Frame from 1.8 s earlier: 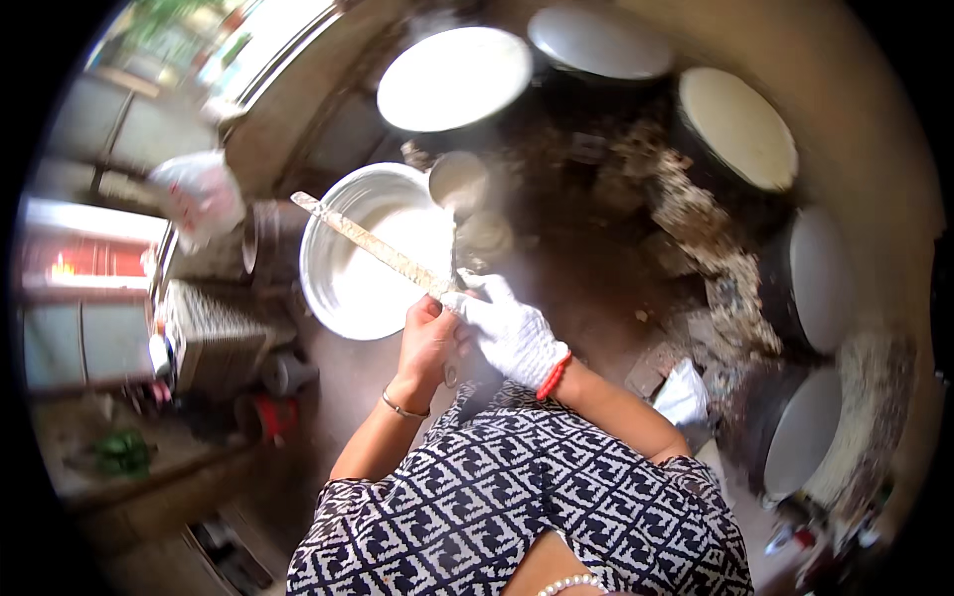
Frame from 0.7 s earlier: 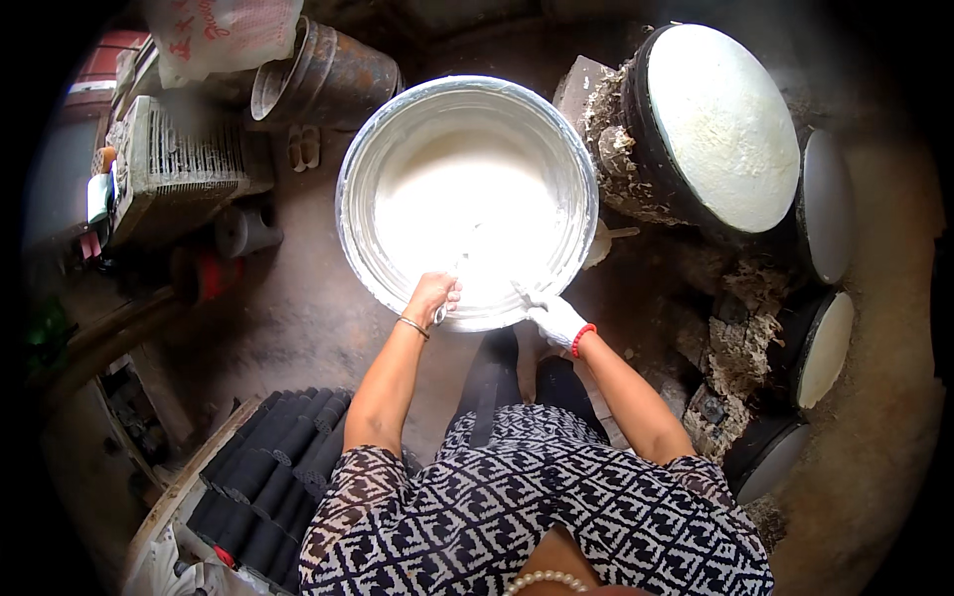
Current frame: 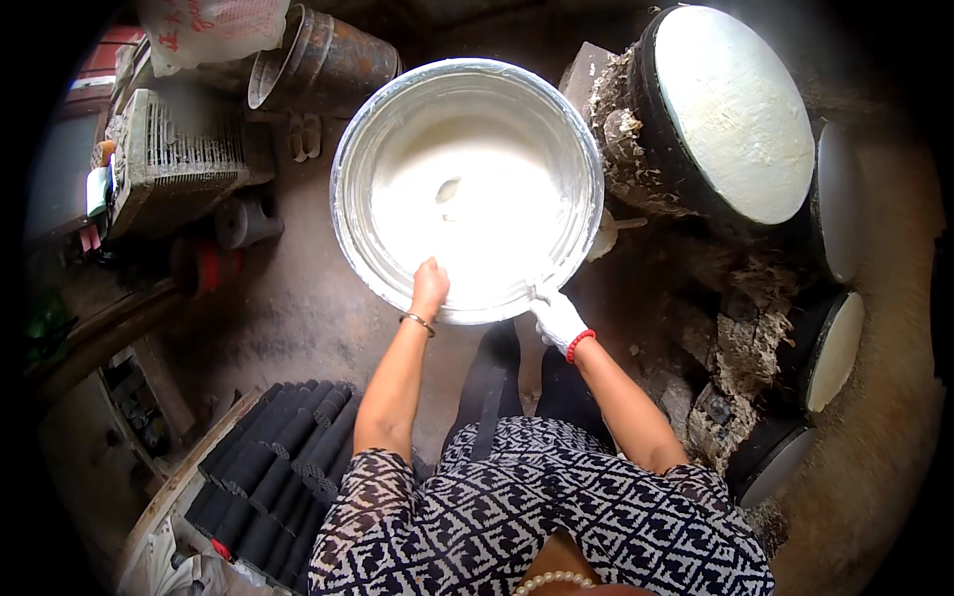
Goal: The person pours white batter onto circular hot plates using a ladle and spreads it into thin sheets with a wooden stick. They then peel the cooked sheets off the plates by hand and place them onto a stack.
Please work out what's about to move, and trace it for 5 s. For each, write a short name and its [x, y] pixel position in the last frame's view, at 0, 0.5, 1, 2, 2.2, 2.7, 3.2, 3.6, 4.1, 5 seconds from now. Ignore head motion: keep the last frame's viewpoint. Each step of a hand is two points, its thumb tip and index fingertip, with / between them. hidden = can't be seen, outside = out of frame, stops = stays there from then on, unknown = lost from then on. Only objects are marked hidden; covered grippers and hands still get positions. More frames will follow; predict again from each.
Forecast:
metal ladle: [443, 221] [465, 212] [475, 224] [222, 225] [490, 273] [428, 285] [730, 279] [898, 286] [888, 234] hidden
flat wooden spreading stick: [528, 280] [538, 271] [530, 279] [580, 184] [565, 316] [636, 293] [803, 286] [865, 288] [870, 276] [861, 246]
left hand: [440, 263]/[440, 271] [459, 258]/[460, 268] [475, 263]/[475, 271] [360, 419]/[381, 413] [476, 317]/[495, 317] [430, 346]/[444, 342] [673, 326]/[676, 330] [890, 291]/[882, 298] [878, 240]/[873, 243] unknown
right hand: [534, 305]/[527, 300] [555, 315]/[549, 294] [541, 314]/[535, 308] [641, 360]/[643, 369] [594, 356]/[577, 335] [648, 387]/[654, 390] [760, 349]/[770, 343] [832, 318]/[831, 318] [850, 305]/[854, 300] [846, 254]/[851, 252]

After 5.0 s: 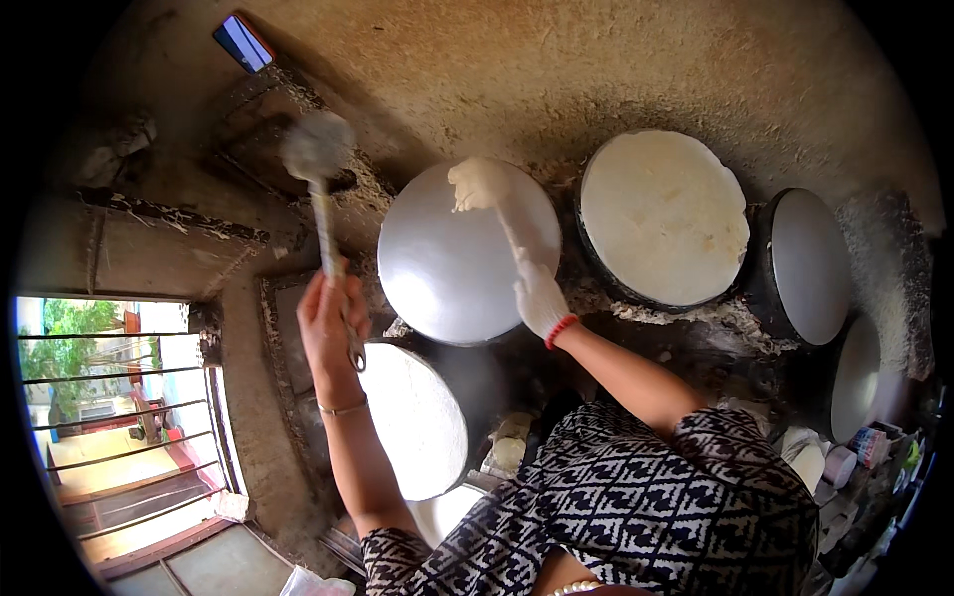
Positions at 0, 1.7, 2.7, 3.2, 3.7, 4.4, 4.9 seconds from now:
metal ladle: [320, 201] [355, 411] [398, 468] [412, 474] [385, 476] [380, 534] [379, 521]
flat wooden spreading stick: [510, 232] [465, 187] [454, 277] [474, 277] [505, 240] [477, 314] [482, 312]
left hand: [334, 273]/[345, 260] [391, 475]/[395, 460] [459, 516]/[455, 499] [468, 518]/[466, 501] [432, 527]/[433, 509] [424, 574]/[425, 560] [422, 567]/[422, 550]
right hand: [520, 278]/[521, 254] [509, 220]/[503, 215] [521, 244]/[518, 245] [541, 227]/[539, 225] [568, 261]/[574, 253] [501, 374]/[504, 373] [520, 356]/[517, 331]

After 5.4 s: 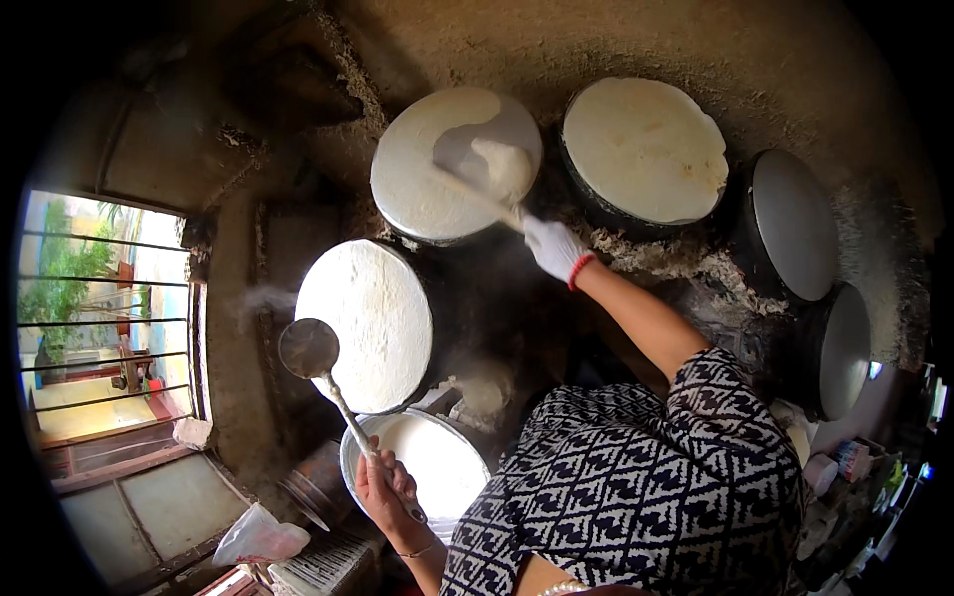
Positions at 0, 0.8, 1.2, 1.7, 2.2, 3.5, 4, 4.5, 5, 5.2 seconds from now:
metal ladle: [334, 393] [370, 324] [393, 292] [397, 260] [394, 271] [440, 218] [428, 165] [466, 333] [498, 317] [525, 281]
flat wooden spreading stick: [480, 195] [485, 108] [483, 94] [497, 140] [512, 131] [464, 201] [507, 136] [456, 234] [486, 240] [499, 241]
left hand: [370, 456]/[376, 439] [403, 402]/[409, 385] [427, 374]/[434, 361] [428, 341]/[437, 326] [425, 352]/[432, 335] [453, 244]/[465, 249] [420, 234]/[446, 221] [472, 403]/[492, 391] [497, 355]/[510, 353] [525, 316]/[538, 318]
right hand: [528, 235]/[519, 210] [534, 143]/[524, 126] [519, 129]/[523, 119] [534, 181]/[527, 164] [542, 176]/[540, 161] [503, 259]/[505, 264] [543, 187]/[544, 179] [536, 231]/[531, 228] [543, 277]/[543, 240] [548, 296]/[557, 244]

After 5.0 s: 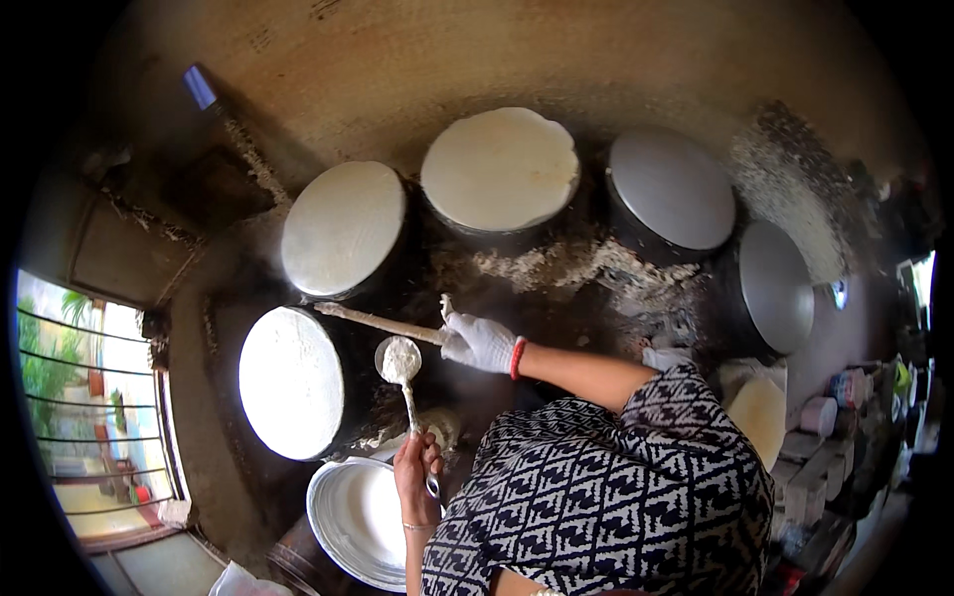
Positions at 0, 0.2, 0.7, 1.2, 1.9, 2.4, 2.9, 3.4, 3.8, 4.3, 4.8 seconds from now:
metal ladle: [408, 395] [427, 358] [420, 407] [381, 519] [386, 521] [390, 524] [363, 541] outside [358, 559] [351, 552] [452, 367]
flat wooden spreading stick: [383, 323] [391, 328] [401, 314] [400, 463] [411, 491] [413, 494] [394, 495] [285, 575] [365, 504] [351, 434] [578, 250]
left hand: [413, 432]/[426, 428] [433, 392]/[445, 393] [444, 440]/[456, 429] [401, 530]/[406, 533] [403, 535]/[408, 534] [414, 538]/[415, 540] [397, 561]/[398, 555] outside [369, 561]/[371, 558] [376, 575]/[382, 569] [427, 428]/[448, 421]
right hand: [446, 350]/[441, 312] [446, 377]/[451, 320] [489, 344]/[480, 339] [448, 454]/[422, 456] [431, 494]/[426, 492] [431, 501]/[423, 495] [422, 489]/[416, 491] [338, 557]/[324, 564] [435, 484]/[422, 491] [434, 453]/[431, 452] [600, 333]/[601, 326]

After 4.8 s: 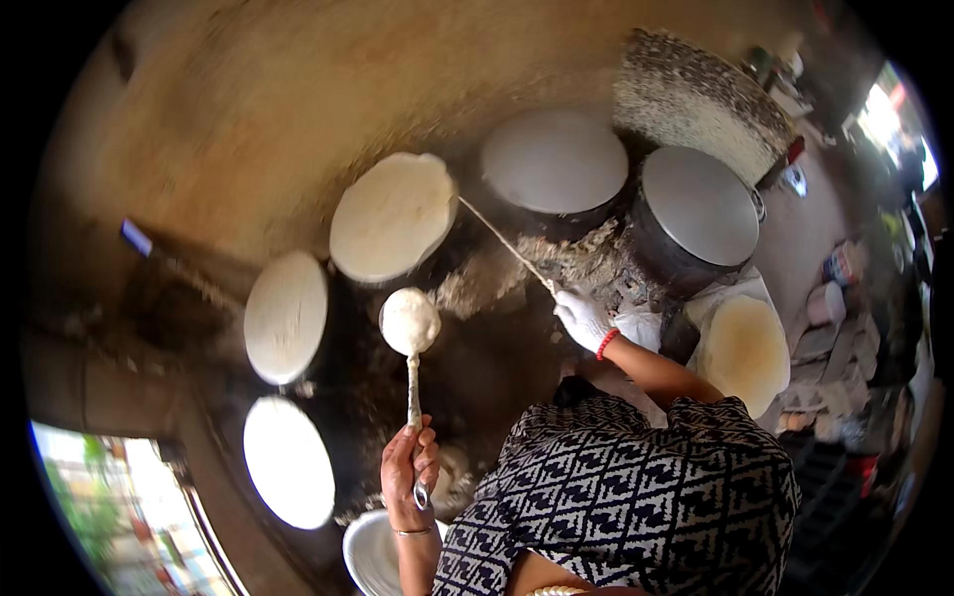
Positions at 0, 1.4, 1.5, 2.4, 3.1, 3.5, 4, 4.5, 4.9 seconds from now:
metal ladle: [413, 368] [500, 10] [496, 11] [467, 162] [427, 191] [455, 240] [485, 262] [495, 279] [482, 284]
flat wooden spreading stick: [507, 243] [618, 151] [619, 151] [553, 131] [544, 131] [539, 144] [548, 120] [524, 138] [564, 172]
left hand: [407, 428]/[425, 418] [502, 56]/[500, 60] [500, 54]/[503, 62] [442, 204]/[453, 209] [409, 242]/[422, 246] [442, 291]/[454, 293] [480, 306]/[489, 310] [495, 321]/[504, 325] [472, 322]/[481, 328]
right hand: [559, 307]/[557, 300] [615, 217]/[620, 195] [605, 204]/[613, 185] [567, 180]/[568, 169] [574, 174]/[569, 155] [592, 182]/[581, 171] [592, 161]/[584, 151] [587, 159]/[585, 158] [628, 195]/[626, 195]

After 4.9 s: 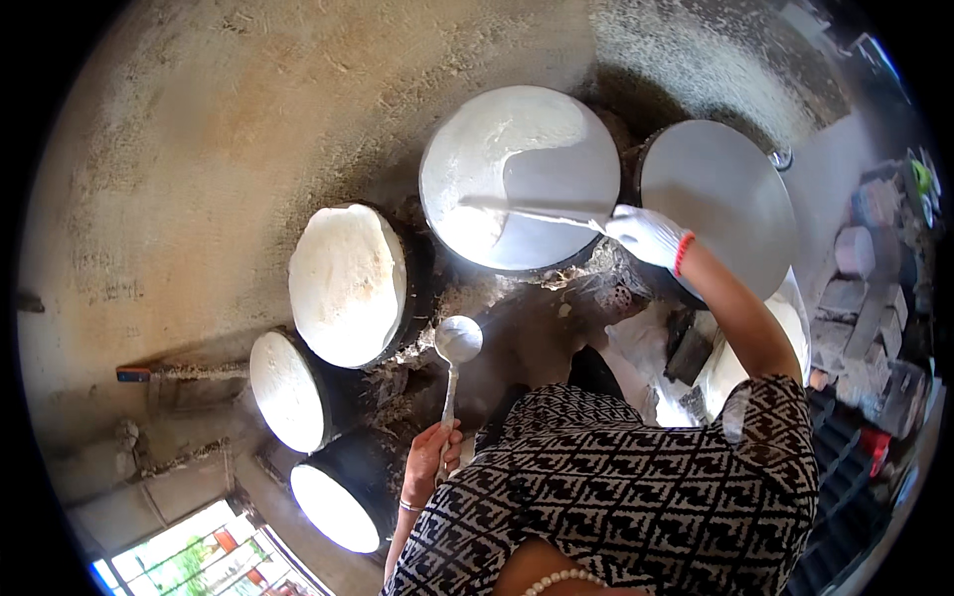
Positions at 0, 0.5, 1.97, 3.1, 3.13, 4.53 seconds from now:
metal ladle: [453, 377] [422, 408] [453, 429] [498, 397] [498, 395] [464, 286]
flat wooden spreading stick: [534, 215] [436, 209] [516, 239] [583, 129] [584, 121] [563, 156]
left hand: [446, 425]/[458, 424] [414, 450]/[424, 450] [450, 474]/[460, 470] [494, 452]/[505, 446] [495, 451]/[505, 446] [459, 349]/[474, 344]
right hand: [620, 236]/[617, 235] [443, 275]/[442, 281] [557, 296]/[557, 270] [618, 190]/[628, 183] [613, 187]/[624, 179] [603, 212]/[602, 205]

